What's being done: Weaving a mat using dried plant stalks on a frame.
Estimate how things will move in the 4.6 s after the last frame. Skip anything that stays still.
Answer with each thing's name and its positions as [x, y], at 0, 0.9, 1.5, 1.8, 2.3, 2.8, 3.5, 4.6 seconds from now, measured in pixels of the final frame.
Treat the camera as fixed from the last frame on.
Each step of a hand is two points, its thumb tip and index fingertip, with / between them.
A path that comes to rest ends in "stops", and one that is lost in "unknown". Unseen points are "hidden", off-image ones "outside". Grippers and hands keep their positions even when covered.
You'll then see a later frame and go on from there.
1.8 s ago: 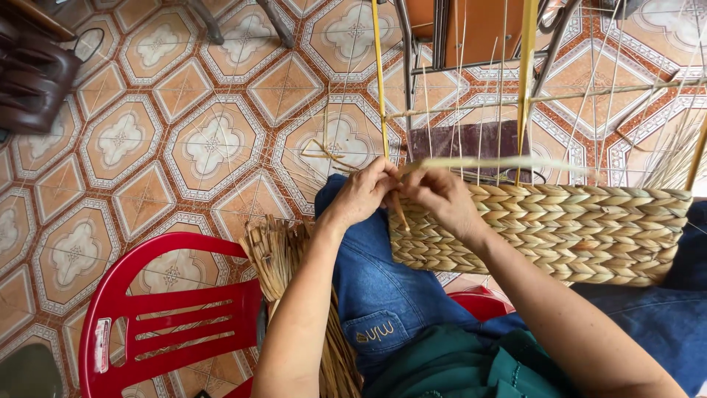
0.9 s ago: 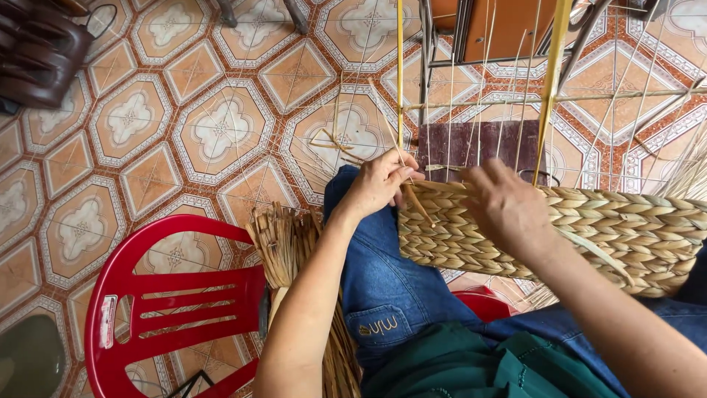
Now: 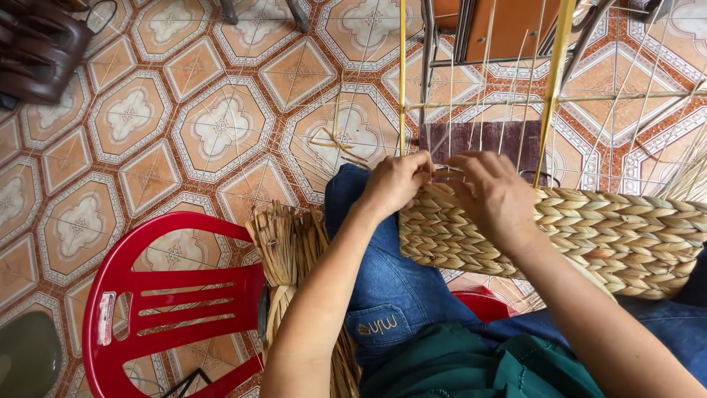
woven mat on yellow frame: [555, 216] [540, 225] [544, 225] [551, 227] [557, 224] [556, 212] stops
pale dried plant stalk: [574, 265] [477, 208] [479, 209] [482, 211] [523, 236] [523, 236] [486, 224] [493, 210]
long tan dried plant stalk: hidden hidden hidden [305, 284] [482, 222] [482, 181] [582, 204] [571, 92]
left hand: [429, 173]/[430, 174] [319, 260]/[320, 258] [314, 256]/[313, 256] [294, 244]/[295, 234] [450, 228]/[451, 210] [430, 172]/[429, 163] [431, 186]/[434, 159] [434, 165]/[438, 164]
right hand: [443, 184]/[446, 166] [481, 190]/[490, 193] [484, 193]/[492, 195] [488, 193]/[494, 192] [544, 204]/[534, 194] [626, 207]/[634, 190] [437, 176]/[447, 168] [488, 142]/[479, 141]

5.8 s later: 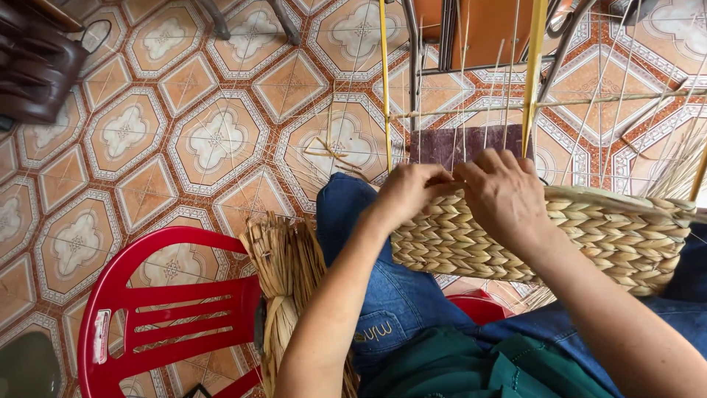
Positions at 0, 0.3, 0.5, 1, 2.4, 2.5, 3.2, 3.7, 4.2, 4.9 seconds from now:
pale dried plant stalk: [451, 187] [578, 196] [455, 194] [573, 238] [500, 230] [518, 235] [497, 195] [488, 159] [512, 191] [604, 200]
long tan dried plant stalk: [585, 196] [574, 96] [552, 96] [602, 230] [575, 162] [612, 205] [682, 248] [583, 223] [512, 205] [561, 225]
left hand: [453, 194]/[454, 187] [440, 180]/[438, 172] [435, 179]/[440, 175] [441, 189]/[456, 182] [459, 185]/[460, 184] [461, 188]/[469, 185] [466, 189]/[472, 175] [465, 181]/[468, 178] [483, 186]/[490, 181] [492, 203]/[497, 189]
right hand: [467, 189]/[465, 178] [462, 178]/[463, 175] [465, 174]/[462, 171] [464, 198]/[463, 183] [483, 189]/[493, 166] [500, 192]/[516, 176] [510, 210]/[520, 203] [490, 174]/[493, 173] [533, 194]/[547, 188] [534, 195]/[523, 191]

